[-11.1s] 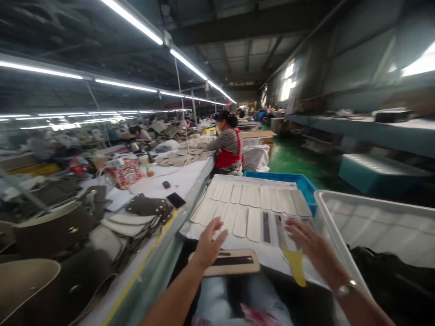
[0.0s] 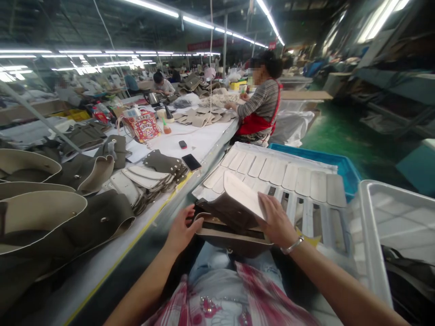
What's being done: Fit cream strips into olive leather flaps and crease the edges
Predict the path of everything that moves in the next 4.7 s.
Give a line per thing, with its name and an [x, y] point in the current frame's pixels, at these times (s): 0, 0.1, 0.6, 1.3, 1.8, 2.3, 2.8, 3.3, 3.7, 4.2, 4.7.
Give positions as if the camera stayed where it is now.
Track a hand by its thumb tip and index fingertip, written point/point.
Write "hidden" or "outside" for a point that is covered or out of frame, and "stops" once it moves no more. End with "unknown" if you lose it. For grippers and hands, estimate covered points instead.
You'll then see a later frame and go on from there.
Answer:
olive leather bag shell: [231, 239] [232, 238] [224, 239] [222, 247] [225, 237] [232, 237] [231, 238] [232, 240] stops
cream rounded strip: [245, 195] [240, 207] [223, 218] [220, 230] [224, 225] [240, 227] [239, 228] [237, 229] stops
left hand: [200, 218]/[195, 207] [200, 221]/[193, 211] [192, 220]/[195, 214] [196, 227]/[196, 212] [201, 223]/[206, 210] [232, 225]/[232, 227] [233, 239]/[247, 225] unknown
right hand: [259, 215]/[260, 193] [260, 220]/[257, 197] [237, 234]/[230, 207] [236, 239]/[226, 220] [235, 239]/[226, 217] [263, 216]/[257, 209] [274, 232]/[273, 218] [281, 233]/[264, 224] [279, 229]/[264, 222] [280, 232]/[264, 223] [278, 232]/[277, 224]

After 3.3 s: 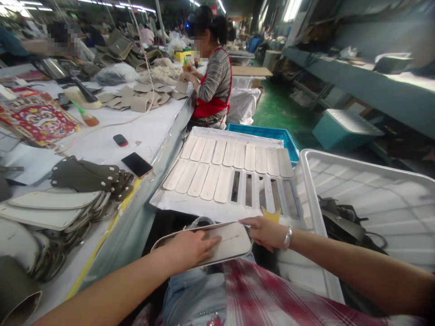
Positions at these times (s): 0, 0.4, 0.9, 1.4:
right hand: [253, 236]/[234, 226] [250, 232]/[235, 225] [252, 238]/[234, 227] [250, 237]/[247, 222]

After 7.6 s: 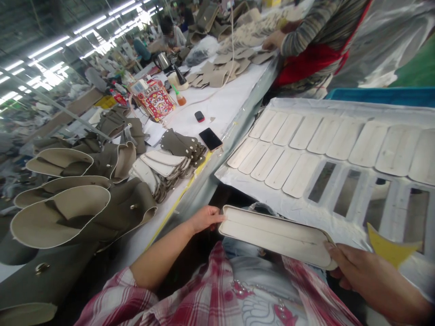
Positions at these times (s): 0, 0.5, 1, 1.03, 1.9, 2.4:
olive leather bag shell: [275, 244] [270, 246] [264, 242] stops
cream rounded strip: [275, 236] [271, 238] [264, 233] stops
left hand: [225, 216]/[215, 221] [236, 225]/[228, 229] [303, 269]/[310, 249] [303, 270]/[310, 249] [303, 274]/[309, 247] [308, 278]/[315, 248]

